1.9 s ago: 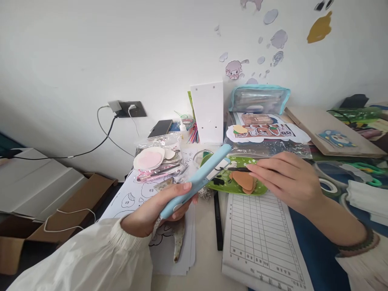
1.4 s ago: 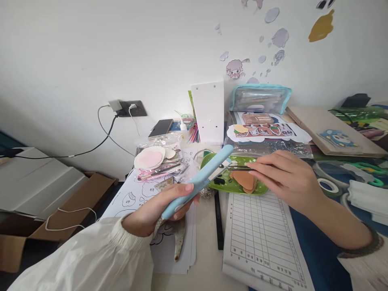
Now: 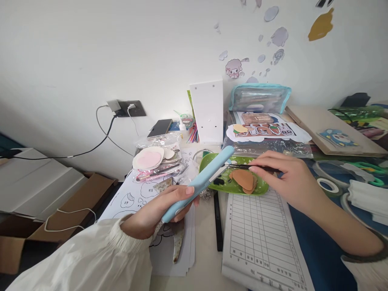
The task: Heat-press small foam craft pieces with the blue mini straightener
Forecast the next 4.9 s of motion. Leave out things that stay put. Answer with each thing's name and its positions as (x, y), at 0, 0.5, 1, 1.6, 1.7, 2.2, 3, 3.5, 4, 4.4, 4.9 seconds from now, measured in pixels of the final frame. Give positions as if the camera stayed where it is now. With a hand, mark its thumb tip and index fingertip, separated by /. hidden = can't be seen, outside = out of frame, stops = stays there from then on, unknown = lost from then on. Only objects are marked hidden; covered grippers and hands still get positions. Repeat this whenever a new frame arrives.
light blue mini hair straightener: (199, 183) (200, 183) (199, 182) (198, 187) (199, 189) (221, 199) (221, 201) (223, 198) (224, 198) (223, 197) (218, 197)
black tweezers: (250, 167) (250, 168) (250, 168) (265, 155) (264, 151) (269, 164) (271, 179) (276, 184) (278, 186) (274, 180) (274, 179)
left hand: (195, 185)/(197, 208) (195, 185)/(197, 207) (195, 184)/(197, 206) (197, 184)/(197, 208) (198, 185)/(197, 211) (209, 219)/(197, 222) (202, 213)/(199, 204) (204, 210)/(205, 190) (205, 210)/(207, 192) (206, 212)/(208, 193) (206, 208)/(206, 193)
right hand: (253, 167)/(249, 170) (255, 169)/(248, 171) (254, 169)/(247, 170) (266, 156)/(262, 156) (267, 154)/(263, 155) (255, 178)/(248, 171) (255, 196)/(242, 179) (257, 201)/(248, 182) (259, 203)/(248, 184) (259, 202)/(244, 180) (257, 194)/(246, 180)

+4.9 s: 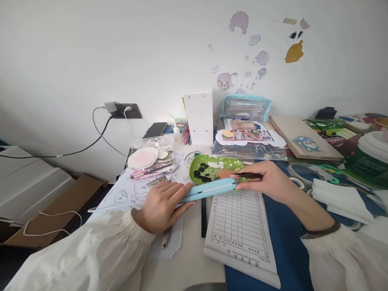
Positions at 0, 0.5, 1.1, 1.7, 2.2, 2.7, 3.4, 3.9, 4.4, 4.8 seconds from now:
light blue mini hair straightener: (204, 191) (201, 181) (193, 175) (196, 178) (202, 181) (206, 184) (202, 188) (200, 185) (196, 178) (188, 171)
black tweezers: (249, 175) (249, 166) (249, 160) (248, 162) (242, 171) (244, 167) (249, 171) (241, 182) (243, 166) (241, 167)
small black and white foam piece: hidden hidden hidden (214, 175) (224, 180) hidden hidden hidden hidden (205, 168)
left hand: (193, 201)/(195, 188) (191, 194)/(190, 182) (186, 186)/(182, 175) (184, 187)/(184, 175) (186, 189)/(188, 178) (187, 193)/(192, 183) (193, 198)/(192, 186) (187, 193)/(187, 181) (186, 185)/(186, 175) (175, 177)/(176, 169)
right hand: (235, 188)/(228, 177) (233, 175)/(228, 167) (242, 160)/(237, 162) (239, 162)/(237, 166) (237, 163)/(236, 182) (229, 173)/(226, 177) (230, 184)/(234, 179) (231, 186)/(228, 181) (240, 172)/(238, 164) (241, 170)/(240, 168)

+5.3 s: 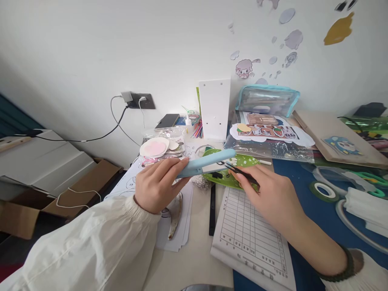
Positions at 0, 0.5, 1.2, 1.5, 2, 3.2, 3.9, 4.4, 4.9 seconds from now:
black tweezers: (242, 173) (236, 178) (235, 179) (237, 179) (239, 180) (244, 180) (240, 174) (238, 176) (234, 177)
small black and white foam piece: (221, 164) (212, 170) (211, 170) (213, 169) (220, 173) (217, 170) (214, 172) (216, 174) (212, 175)
left hand: (187, 171)/(188, 162) (190, 174)/(192, 163) (191, 174)/(191, 163) (191, 174)/(193, 164) (194, 178)/(195, 168) (193, 176)/(190, 166) (194, 179)/(190, 168) stops
right hand: (242, 175)/(238, 172) (235, 180)/(232, 180) (235, 181)/(232, 179) (236, 181)/(233, 179) (236, 181)/(232, 178) (241, 180)/(233, 174) (250, 179)/(244, 175) (250, 182)/(241, 175) (245, 181)/(239, 178)

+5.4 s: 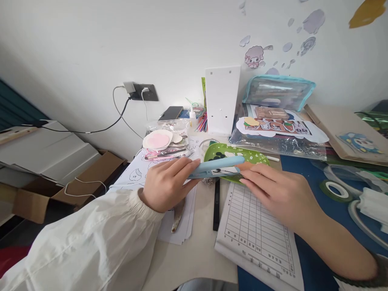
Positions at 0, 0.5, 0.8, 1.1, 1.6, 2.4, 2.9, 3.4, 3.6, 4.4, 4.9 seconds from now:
light blue mini hair straightener: (210, 167) (211, 167) (210, 167) (210, 167) (217, 171) (222, 177) (223, 186) (220, 181) (220, 180) (218, 176) (218, 177)
black tweezers: (240, 175) (247, 178) (248, 179) (252, 178) (264, 171) (287, 167) (301, 185) (285, 184) (284, 185) (270, 191) (268, 193)
left hand: (199, 174)/(199, 163) (199, 174)/(199, 163) (199, 175)/(199, 163) (198, 174)/(199, 163) (200, 178)/(203, 167) (206, 188)/(206, 174) (209, 198)/(205, 177) (208, 192)/(203, 175) (207, 186)/(203, 174) (207, 185)/(204, 171) (206, 184)/(205, 171)
right hand: (251, 178)/(243, 177) (246, 179)/(238, 177) (246, 179)/(237, 178) (248, 178)/(241, 177) (258, 160)/(276, 187) (256, 175)/(260, 174) (260, 194)/(263, 183) (257, 190)/(253, 174) (257, 185)/(253, 175) (261, 179)/(249, 171) (259, 179)/(249, 177)

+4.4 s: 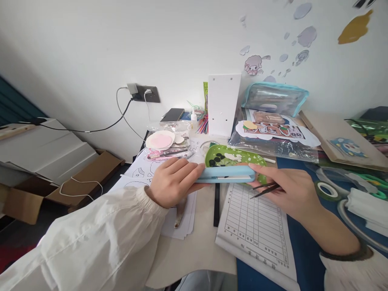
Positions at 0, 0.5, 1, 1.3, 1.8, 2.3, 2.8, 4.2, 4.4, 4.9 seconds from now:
light blue mini hair straightener: (219, 175) (219, 175) (219, 176) (220, 173) (219, 172) (214, 166) (218, 167) (217, 174) (218, 175) (217, 178)
black tweezers: (267, 189) (265, 191) (266, 190) (266, 188) (262, 184) (249, 177) (248, 178) (256, 181) (256, 183) (256, 186)
left hand: (208, 183)/(206, 169) (208, 182)/(207, 170) (209, 183)/(208, 171) (208, 180)/(207, 169) (210, 183)/(206, 169) (203, 174)/(201, 162) (205, 176)/(204, 163) (210, 185)/(205, 171) (211, 186)/(205, 173) (211, 189)/(205, 176)
right hand: (259, 179)/(248, 170) (257, 178)/(248, 176) (259, 178)/(248, 175) (259, 176)/(248, 163) (255, 177)/(249, 163) (250, 179)/(245, 173) (248, 180)/(244, 175) (256, 175)/(247, 166) stops

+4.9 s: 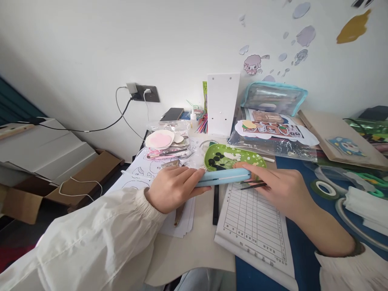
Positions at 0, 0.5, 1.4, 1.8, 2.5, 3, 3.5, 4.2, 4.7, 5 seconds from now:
light blue mini hair straightener: (216, 177) (217, 178) (218, 178) (218, 173) (213, 166) (215, 167) (215, 166) (217, 169) (214, 167) (211, 164)
black tweezers: (255, 184) (257, 186) (258, 188) (257, 180) (244, 171) (242, 173) (242, 173) (246, 176) (250, 174) (253, 171)
small black and white foam piece: hidden hidden hidden (227, 180) (219, 170) (221, 171) (221, 171) (225, 170) (228, 170) (230, 167)
left hand: (210, 188)/(204, 174) (210, 188)/(205, 174) (210, 187)/(207, 173) (210, 186)/(200, 173) (201, 174)/(192, 170) (202, 175)/(193, 171) (202, 175)/(193, 172) (203, 174)/(196, 172) (201, 173)/(193, 171) (200, 172)/(191, 169)
right hand: (256, 175)/(241, 168) (261, 174)/(243, 170) (259, 175)/(250, 170) (250, 180)/(251, 158) (254, 173)/(247, 168) (255, 176)/(246, 170) (255, 175)/(245, 170) (249, 176)/(242, 172) (253, 175)/(245, 168) (254, 172)/(247, 165)

